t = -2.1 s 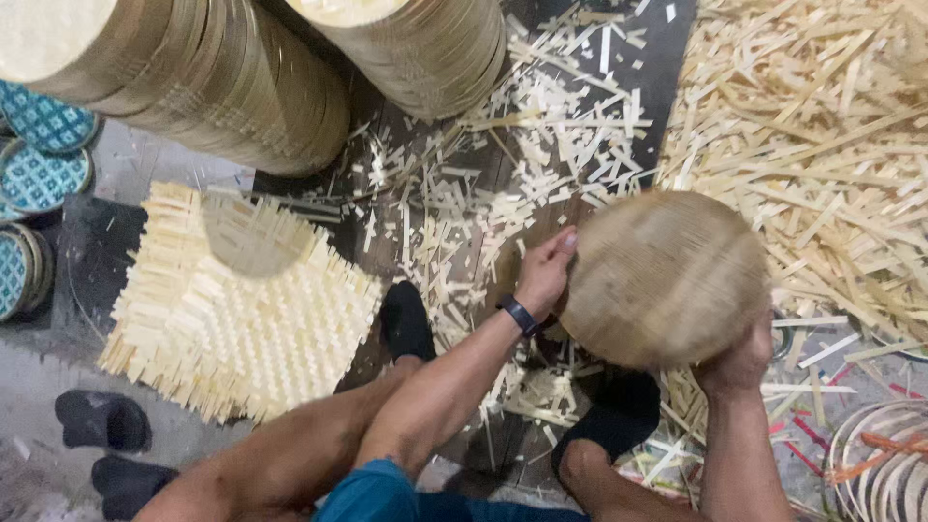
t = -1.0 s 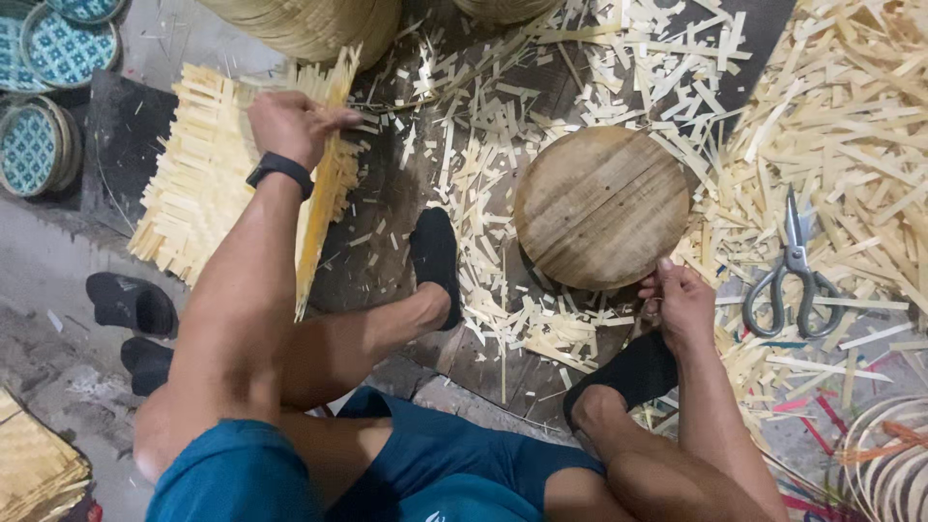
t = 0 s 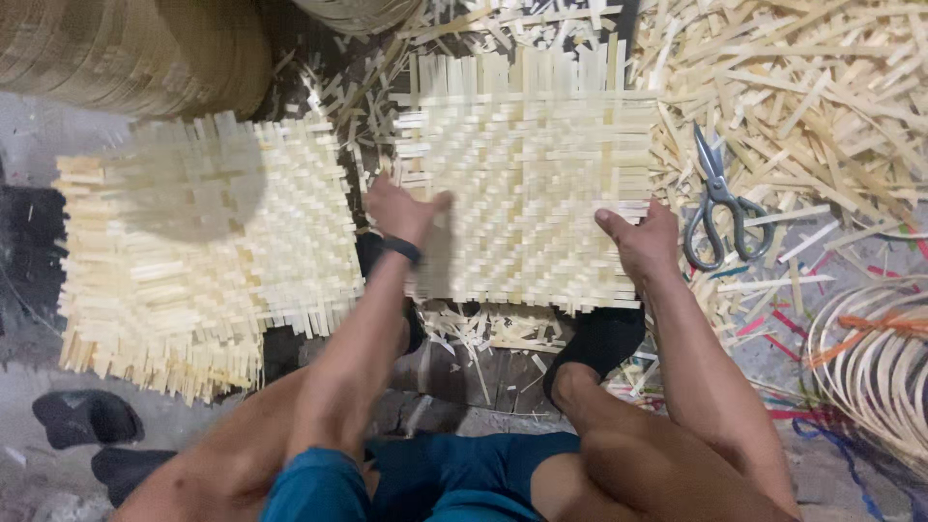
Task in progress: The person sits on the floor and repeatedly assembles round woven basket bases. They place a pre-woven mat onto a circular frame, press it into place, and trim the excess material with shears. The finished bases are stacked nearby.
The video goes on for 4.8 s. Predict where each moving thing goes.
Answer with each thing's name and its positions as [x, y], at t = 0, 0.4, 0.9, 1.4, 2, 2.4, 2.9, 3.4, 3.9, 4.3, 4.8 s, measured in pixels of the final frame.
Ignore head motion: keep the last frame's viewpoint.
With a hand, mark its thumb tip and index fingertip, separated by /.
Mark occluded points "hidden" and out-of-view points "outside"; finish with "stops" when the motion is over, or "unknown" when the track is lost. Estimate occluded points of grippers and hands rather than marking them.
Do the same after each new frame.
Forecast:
woven bamboo mat: [525, 181] [552, 188] [547, 180] stops
bamboo hoop: hidden hidden outside outside outside [685, 160] [598, 173] [520, 250] [626, 406] [632, 298] [617, 248]
left hand: [449, 196]/[379, 175] [462, 196]/[437, 198] [435, 174]/[381, 142] [439, 161]/[392, 126] [534, 168]/[517, 130] [511, 121]/[545, 124] [438, 119]/[454, 147] [466, 129]/[440, 63] [500, 174]/[527, 258] [509, 190]/[540, 223] [469, 157]/[469, 201]
right hand: [598, 215]/[608, 202] [642, 217]/[658, 211] [877, 399]/[886, 401] [900, 389]/[905, 373] outside [914, 240]/[850, 203] [780, 172]/[779, 115] [579, 327]/[558, 314] [552, 260]/[557, 269] [672, 169]/[740, 169] [794, 142]/[759, 155]

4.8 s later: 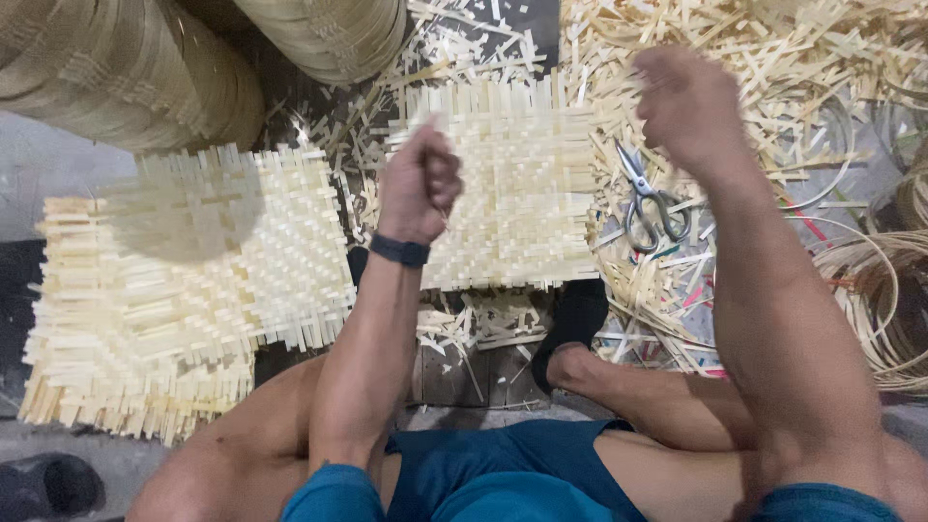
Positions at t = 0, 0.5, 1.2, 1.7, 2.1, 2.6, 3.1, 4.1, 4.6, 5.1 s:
woven bamboo mat: [496, 184] [496, 184] [496, 184] [496, 184] [496, 184] [496, 184] [477, 192] [478, 203] [475, 210] [473, 212]
bamboo hoop: [551, 174] [522, 189] [475, 200] [477, 208] [480, 206] [480, 205] [482, 220] [476, 222] stops
left hand: [434, 123]/[437, 157] [425, 120]/[412, 157] [400, 204]/[397, 198] [407, 211]/[401, 199] [407, 213]/[401, 200] [405, 215]/[398, 203] [457, 144]/[455, 139] [464, 138]/[458, 151] [467, 135]/[455, 153] [467, 139]/[451, 156]
right hand: [639, 69]/[625, 97] [622, 102]/[652, 144] [542, 185]/[547, 172] [541, 191]/[547, 182] [548, 191]/[553, 186] [549, 191]/[552, 186] [444, 288]/[444, 235] [493, 144]/[492, 143] [512, 145]/[524, 159] [498, 127]/[502, 161]

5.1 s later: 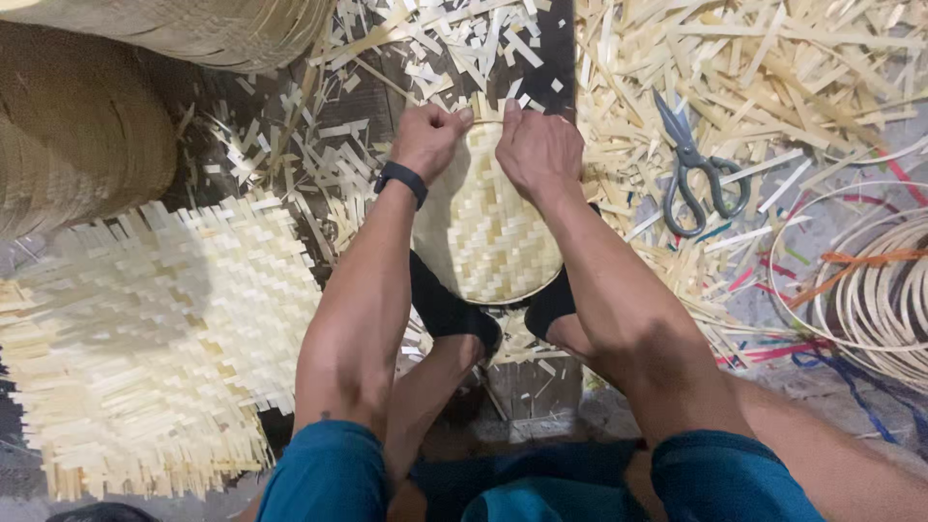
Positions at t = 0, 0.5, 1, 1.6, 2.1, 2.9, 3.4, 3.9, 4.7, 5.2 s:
round wooden mold: hidden hidden hidden hidden hidden [502, 205] [509, 213] [523, 195] [517, 188] [527, 191]
woven bamboo mat: [487, 213] [490, 217] [501, 232] [483, 221] [499, 180] [484, 126] [506, 117] [506, 117] [522, 109] [529, 114]
bamboo hoop: [490, 213] [492, 217] [504, 224] [490, 211] [499, 180] [498, 195] hidden hidden hidden hidden
metal shears: [692, 164] [692, 164] [692, 164] [692, 164] [692, 164] [692, 164] [692, 164] [692, 164] [686, 240] [636, 198]
left hand: [470, 115]/[452, 139] [467, 116]/[449, 138] [391, 159]/[388, 157] [390, 183]/[390, 185] [378, 193]/[382, 194] [364, 213]/[384, 199] [399, 235]/[376, 225] [461, 207]/[425, 187] [561, 183]/[484, 145] [573, 183]/[502, 149]
right hand: [511, 103]/[521, 145] [546, 125]/[550, 155] [412, 160]/[446, 156] [421, 154]/[420, 137] [665, 193]/[681, 180] [627, 189]/[598, 194] [474, 266]/[506, 163] [495, 241]/[513, 149] [668, 270]/[690, 266] [636, 222]/[655, 219]

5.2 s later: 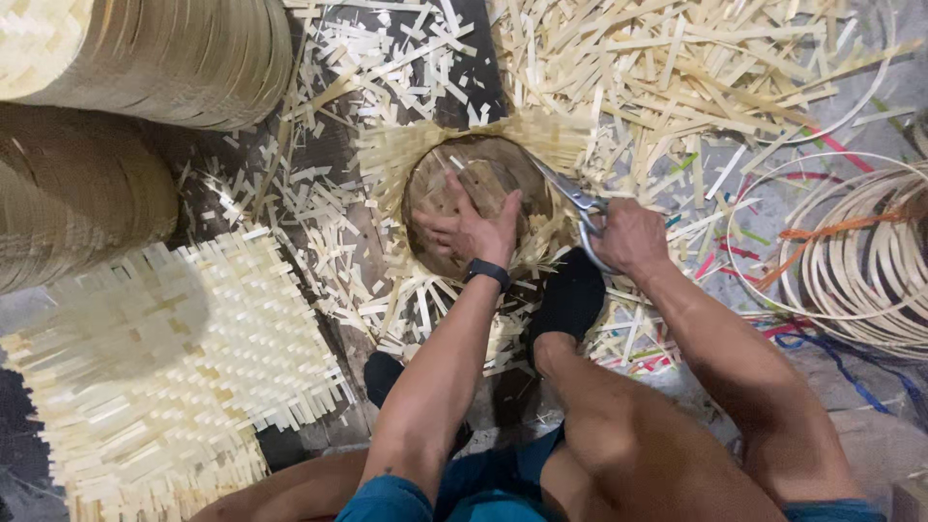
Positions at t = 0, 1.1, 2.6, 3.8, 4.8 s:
round wooden mold: [476, 204] [478, 216] [483, 227] [469, 239] [460, 239]
woven bamboo mat: [471, 133] [466, 134] [454, 162] [454, 179] [447, 176]
bamboo hoop: hidden [478, 218] [477, 224] [468, 238] [461, 238]
metal shears: [577, 200] [575, 172] [555, 176] [537, 175] [585, 185]
left hand: [519, 192]/[447, 168] [516, 249]/[487, 176] [505, 280]/[501, 187] [512, 268]/[455, 193] [504, 273]/[425, 199]
right hand: [586, 224]/[609, 219] [597, 183]/[599, 173] [574, 183]/[597, 146] [557, 186]/[583, 158] [590, 201]/[617, 173]

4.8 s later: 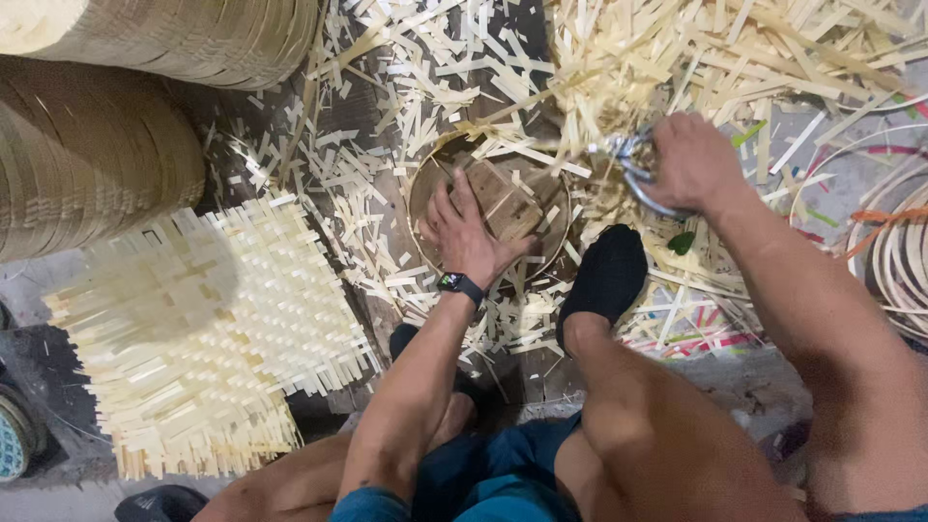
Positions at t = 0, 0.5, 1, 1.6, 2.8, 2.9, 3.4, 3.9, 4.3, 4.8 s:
round wooden mold: [489, 207] [490, 206] [483, 209] [488, 209] [496, 216] [495, 212] [513, 221] [500, 219] stops
bamboo hoop: [489, 207] [490, 206] [483, 209] [488, 209] [496, 216] [495, 212] [513, 221] [500, 219] stops
metal shears: [626, 155] [609, 174] [578, 167] [606, 159] [583, 162] [579, 156] [722, 84] stops
left hand: [532, 245]/[455, 163] [521, 254]/[472, 159] [545, 213]/[467, 165] [538, 248]/[499, 168] [487, 282]/[536, 213] [486, 279]/[536, 208] [506, 144]/[482, 128] [515, 132]/[500, 124] [428, 170]/[419, 171] [416, 183]/[411, 192]
right hand: [629, 174]/[661, 145] [614, 191]/[638, 173] [590, 189]/[620, 166] [610, 180]/[641, 167] [589, 184]/[633, 167] [591, 173]/[618, 157] [641, 172]/[651, 162] [557, 179]/[568, 185] [563, 190]/[576, 172] [565, 188]/[571, 179]

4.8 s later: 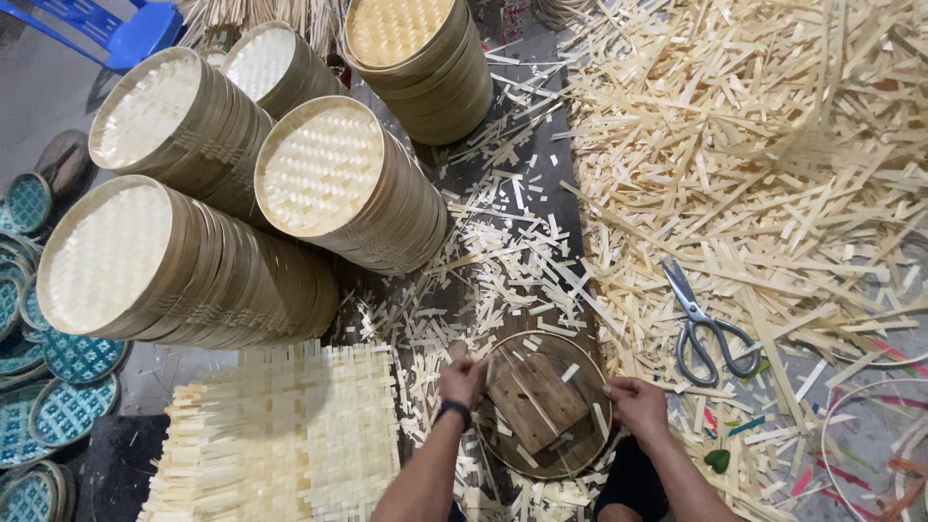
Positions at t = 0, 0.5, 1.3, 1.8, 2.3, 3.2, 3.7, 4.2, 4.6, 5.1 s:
round wooden mold: [542, 405] [539, 396] [535, 365] [527, 371] [525, 333] [557, 312] [602, 362] hidden hidden hidden
woven bamboo mat: hidden hidden hidden hidden hidden hidden [476, 303] [526, 362] [541, 359] [541, 351]
bamboo hoop: [542, 405] [539, 396] [535, 365] [527, 371] [523, 333] [553, 310] [476, 303] [526, 362] [541, 359] [541, 351]
left hand: [484, 364]/[477, 372] [477, 399]/[473, 416] [511, 419]/[520, 419] [516, 427]/[519, 429] [489, 379]/[487, 365] [509, 303]/[512, 289] [413, 287]/[419, 288] [459, 323]/[456, 331] [472, 363]/[470, 356] [477, 375]/[470, 374]
right hand: [604, 390]/[609, 386] [602, 389]/[606, 393] [592, 385]/[594, 395] [582, 369]/[591, 382] [533, 366]/[577, 296] [540, 331]/[609, 309] [653, 381]/[608, 359] [608, 372]/[608, 365] [618, 379]/[611, 382] [602, 397]/[598, 403]

